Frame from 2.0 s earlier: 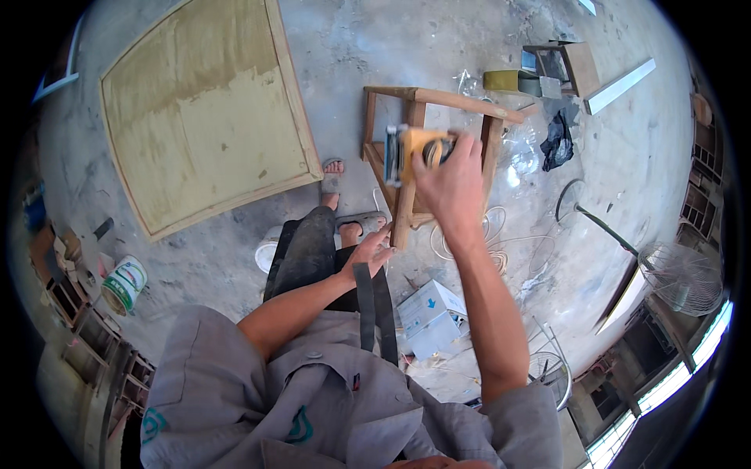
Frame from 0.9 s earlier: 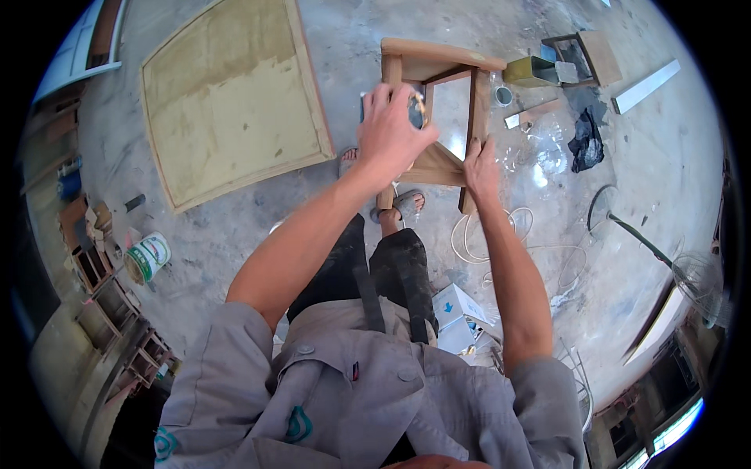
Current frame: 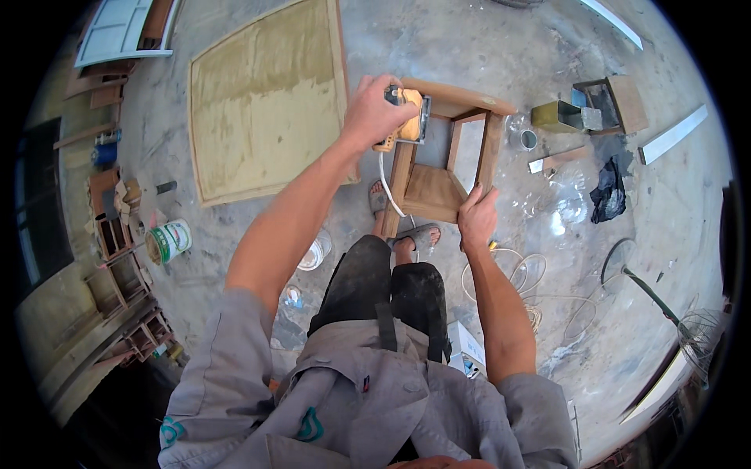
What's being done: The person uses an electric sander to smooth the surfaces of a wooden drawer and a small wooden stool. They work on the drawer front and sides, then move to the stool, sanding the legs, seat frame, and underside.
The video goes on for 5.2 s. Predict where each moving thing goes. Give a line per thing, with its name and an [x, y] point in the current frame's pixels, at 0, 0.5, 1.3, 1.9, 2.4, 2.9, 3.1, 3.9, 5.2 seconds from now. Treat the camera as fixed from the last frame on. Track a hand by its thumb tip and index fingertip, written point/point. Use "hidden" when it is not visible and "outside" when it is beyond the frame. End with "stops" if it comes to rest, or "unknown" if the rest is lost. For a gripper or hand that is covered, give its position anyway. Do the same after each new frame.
yellow electric palm sander: [402, 116] [381, 218] [375, 244] [376, 257] [389, 247] [386, 243] [389, 243] [401, 153] [467, 164]
left hand: [410, 111]/[397, 91] [374, 223]/[368, 205] [369, 245]/[361, 228] [385, 273]/[379, 256] [402, 265]/[401, 248] [396, 266]/[394, 250] [402, 259]/[399, 243] [394, 146]/[386, 131] [414, 151]/[396, 129]
right hand: [476, 186]/[486, 193] [480, 185]/[490, 195] [482, 183]/[493, 192] [483, 184]/[493, 192] [482, 182]/[492, 191] [480, 181]/[490, 191] [481, 183]/[491, 192] [479, 185]/[488, 190] [467, 176]/[514, 160]

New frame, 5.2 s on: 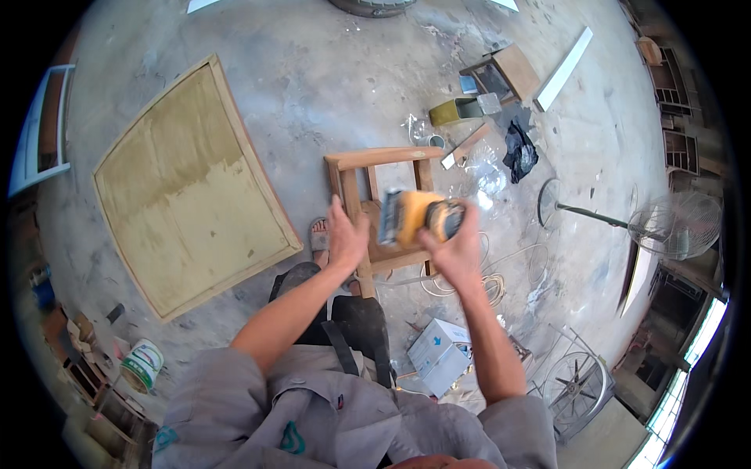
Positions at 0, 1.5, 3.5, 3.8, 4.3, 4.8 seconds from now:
yellow electric palm sander: [418, 218] [351, 166] [372, 177] [352, 185] [453, 158] [451, 146]
small wooden stool: [385, 211] [394, 211] [378, 217] [375, 215] [368, 215] [378, 217]
left hand: [357, 212]/[331, 197] [369, 221]/[345, 202] [350, 226]/[334, 198] [339, 231]/[326, 205] [341, 228]/[331, 215] [355, 223]/[343, 219]
right hand: [423, 230]/[454, 200] [355, 176]/[371, 138] [376, 192]/[387, 203] [350, 197]/[377, 206] [473, 149]/[471, 144] [458, 135]/[458, 115]

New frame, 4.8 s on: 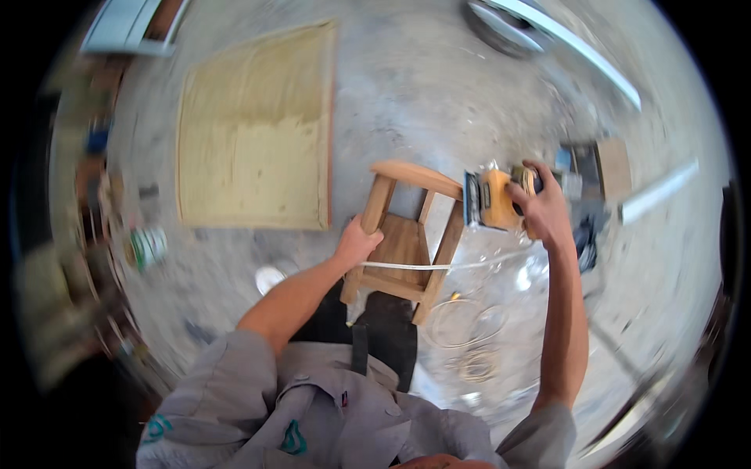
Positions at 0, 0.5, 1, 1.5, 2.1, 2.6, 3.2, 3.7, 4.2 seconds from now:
yellow electric palm sander: [499, 198] [393, 160] [366, 170] [399, 185] [369, 163] [521, 203] [481, 214] [442, 321] [438, 307]
small wooden stool: [406, 238] [422, 232] [409, 232] [410, 228] [420, 236] [412, 234] [416, 239] [415, 228] [414, 230]
left hand: [380, 234]/[373, 225] [408, 242]/[396, 223] [413, 242]/[403, 224] [413, 242]/[403, 224] [411, 244]/[401, 226] [408, 244]/[401, 230] [392, 272]/[379, 254] [359, 280]/[353, 265] [383, 228]/[364, 215]
right hand: [508, 188]/[521, 169] [383, 142]/[392, 109] [372, 205]/[345, 185] [416, 213]/[389, 184] [354, 141]/[366, 110] [521, 177]/[540, 165] [485, 216]/[517, 192] [441, 330]/[463, 316] [437, 319]/[454, 302]

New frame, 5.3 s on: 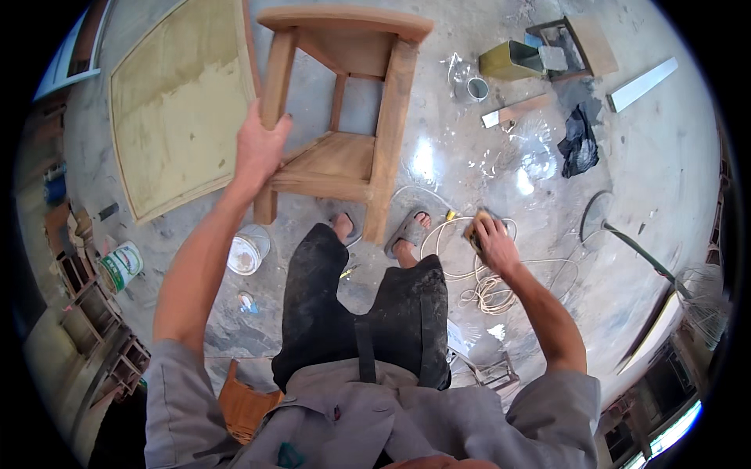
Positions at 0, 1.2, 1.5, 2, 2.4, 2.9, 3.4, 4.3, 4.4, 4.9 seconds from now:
yellow electric palm sander: [481, 231] [378, 105] [375, 123] [375, 127] [386, 126] [375, 116] [379, 105] hidden hidden hidden
small wooden stool: [337, 120] [332, 146] [328, 157] [325, 158] [331, 159] [340, 160] [326, 157] [329, 149] [328, 150] [333, 140]
left hand: [290, 119]/[274, 113] [260, 112]/[228, 98] [253, 114]/[229, 105] [254, 104]/[239, 104] unknown
right hand: [477, 246]/[477, 223] [383, 108]/[368, 94] [382, 124]/[367, 114] [382, 127]/[368, 118] [385, 131]/[372, 122] [380, 117]/[370, 106] [385, 106]/[374, 89] [382, 122]/[370, 108] [383, 110]/[373, 96] [346, 107]/[337, 91]

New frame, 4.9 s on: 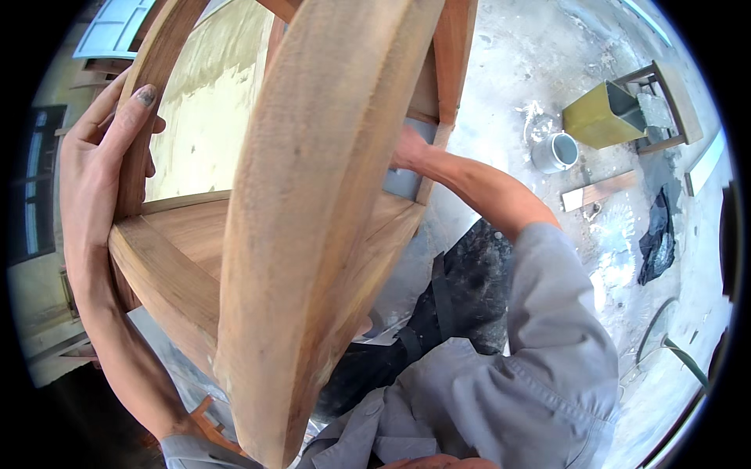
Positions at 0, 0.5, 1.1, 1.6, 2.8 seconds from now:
small wooden stool: [299, 182] [288, 191] [281, 200] [289, 191] [289, 189]
right hand: [375, 153]/[366, 129] [351, 162]/[339, 143] [344, 175]/[331, 158] [355, 131]/[347, 116] [350, 174]/[341, 159]

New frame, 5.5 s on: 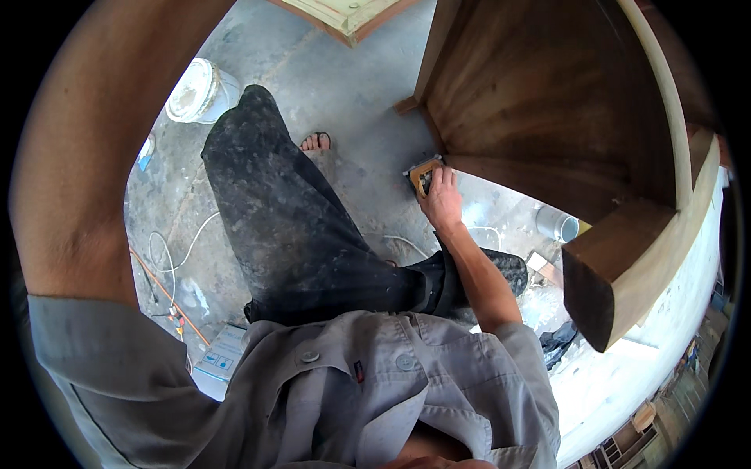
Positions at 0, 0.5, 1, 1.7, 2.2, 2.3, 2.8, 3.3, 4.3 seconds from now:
yellow electric palm sander: [426, 177] [427, 179] [404, 121] [400, 108] [405, 119] [403, 138] [407, 111] [429, 105] [342, 189]
small wooden stool: hidden [577, 132] [587, 110] [587, 107] [588, 113] [585, 112] [557, 82] [573, 61] [465, 3]
right hand: [420, 192]/[435, 167] [421, 196]/[433, 172] [397, 132]/[409, 110] [397, 115]/[410, 97] [400, 129]/[414, 108] [401, 146]/[413, 123] [402, 119]/[413, 101] [423, 111]/[437, 95] [347, 186]/[338, 160]

